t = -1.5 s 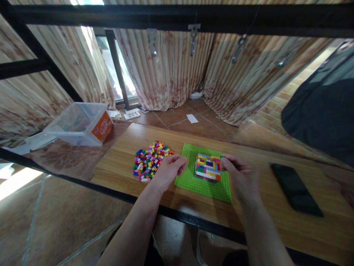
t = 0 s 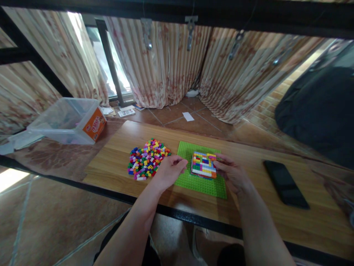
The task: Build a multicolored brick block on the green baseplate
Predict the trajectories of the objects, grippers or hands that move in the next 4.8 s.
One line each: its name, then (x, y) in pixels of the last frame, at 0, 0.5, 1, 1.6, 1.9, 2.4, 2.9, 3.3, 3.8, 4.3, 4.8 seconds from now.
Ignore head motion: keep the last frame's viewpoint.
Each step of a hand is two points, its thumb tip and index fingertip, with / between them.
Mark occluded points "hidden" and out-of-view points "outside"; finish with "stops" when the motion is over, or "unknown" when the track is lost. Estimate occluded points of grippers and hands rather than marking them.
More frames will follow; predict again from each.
left hand: (188, 161)/(186, 169) (194, 166)/(193, 174) (193, 166)/(193, 173) (193, 166)/(192, 173) (192, 164)/(191, 171) (190, 163)/(192, 166) (192, 166)/(194, 167) (172, 161)/(175, 162) (153, 157)/(156, 156) (140, 148)/(144, 146) (139, 147)/(142, 148)
right hand: (214, 162)/(215, 156) (212, 161)/(213, 155) (219, 158)/(216, 155) (213, 156)/(211, 157) (214, 156)/(211, 157) (207, 159)/(204, 157) (192, 167)/(188, 163) (192, 166)/(191, 165) (197, 164)/(196, 163) (150, 183)/(147, 183) (140, 180)/(138, 180)

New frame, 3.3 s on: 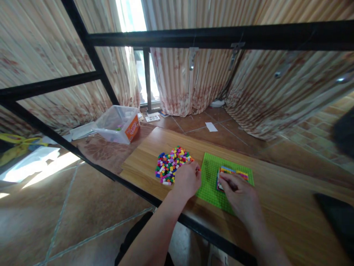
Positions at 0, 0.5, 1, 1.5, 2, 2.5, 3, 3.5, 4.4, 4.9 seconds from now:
pale pink long brick: (166, 183) (166, 183) (166, 183) (166, 180) (182, 174) (202, 167) (207, 168) (208, 170) (205, 170) (191, 159)
left hand: (198, 171)/(201, 172) (179, 163)/(182, 163) (170, 153)/(173, 152) (169, 152)/(171, 153) (176, 155)/(177, 157) (205, 167)/(201, 167) (211, 171)/(208, 170) (214, 172)/(211, 175) (208, 171)/(204, 172) (194, 161)/(192, 161)
right hand: (220, 180)/(218, 178) (225, 179)/(223, 178) (177, 188)/(173, 187) (166, 183)/(164, 183) (174, 177)/(171, 178) (202, 169)/(201, 165) (211, 170)/(209, 168) (211, 171)/(209, 173) (205, 171)/(204, 174) (199, 177)/(196, 178)

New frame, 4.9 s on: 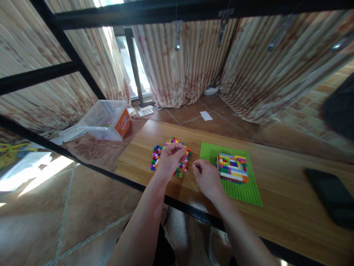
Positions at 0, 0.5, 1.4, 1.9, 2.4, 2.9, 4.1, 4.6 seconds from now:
pale pink long brick: (184, 149) (178, 146) (182, 148) (189, 151) (189, 151) (193, 153) (229, 160) (229, 160)
left hand: (188, 150)/(186, 150) (180, 147)/(181, 148) (187, 147)/(184, 150) (193, 152)/(190, 153) (192, 152)/(190, 152) (196, 156)/(195, 156) (226, 161)/(229, 160) (225, 160)/(229, 159)
right hand: (194, 166)/(192, 168) (187, 168)/(184, 167) (211, 156)/(208, 153) (245, 151)/(239, 150) (234, 154)/(227, 155) (232, 154)/(226, 155) (235, 165)/(227, 158) (235, 164)/(227, 158)

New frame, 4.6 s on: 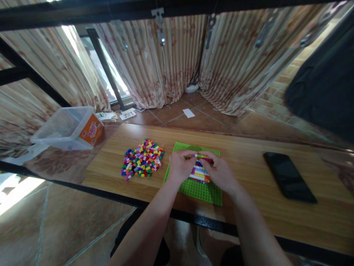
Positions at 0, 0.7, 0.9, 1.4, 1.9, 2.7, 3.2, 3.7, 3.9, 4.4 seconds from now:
small blue brick: hidden hidden hidden hidden hidden (132, 151) (183, 153) (190, 153) stops
left hand: (194, 157)/(198, 154) (195, 157)/(199, 154) (195, 156)/(199, 154) (181, 154)/(185, 148) (123, 153)/(126, 147) (130, 146)/(133, 145) (179, 156)/(184, 153) (186, 154)/(193, 152) (188, 154)/(195, 153) (191, 155)/(195, 154)
right hand: (202, 159)/(196, 154) (204, 159)/(194, 157) (204, 158)/(194, 157) (203, 157)/(198, 151) (200, 156)/(198, 153) (207, 150)/(204, 148) (214, 149)/(210, 148) (213, 151)/(209, 150) (213, 152)/(209, 151) (211, 154)/(208, 153)

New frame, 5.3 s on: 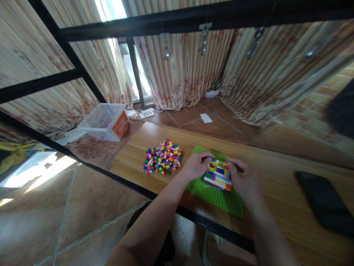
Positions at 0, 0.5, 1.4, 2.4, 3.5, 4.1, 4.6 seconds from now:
left hand: (210, 160)/(216, 159) (193, 152)/(200, 150) (182, 155)/(182, 155) (215, 162)/(217, 162) (205, 163)/(211, 154) stops
right hand: (229, 163)/(224, 161) (229, 163)/(224, 161) (229, 163)/(223, 161) (218, 161)/(215, 158) (216, 159)/(212, 161) (215, 159)/(211, 161) (214, 162)/(212, 163)

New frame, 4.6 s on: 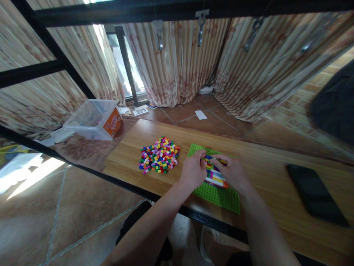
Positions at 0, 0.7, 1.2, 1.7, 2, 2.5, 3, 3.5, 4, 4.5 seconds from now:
small light blue brick: hidden hidden hidden hidden hidden (188, 148) (206, 155) (215, 151) (207, 155) (229, 154)
small yellow brick: hidden hidden hidden hidden hidden (184, 147) (203, 154) (200, 154) (198, 155) (196, 155)
left hand: (202, 162)/(207, 152) (202, 161)/(206, 159) (204, 161)/(210, 160) (175, 148)/(171, 145) (171, 150)/(170, 148) (186, 150)/(185, 150) (204, 157)/(208, 157) (200, 154)/(204, 153) (210, 156)/(206, 160) (198, 152)/(196, 155)
right hand: (211, 159)/(208, 160) (229, 153)/(223, 165) (233, 154)/(226, 162) (233, 155)/(230, 162) (231, 157)/(229, 162) (233, 151)/(229, 152) (206, 157)/(201, 153) (213, 154)/(211, 149) (207, 158)/(205, 156) (228, 155)/(228, 152)

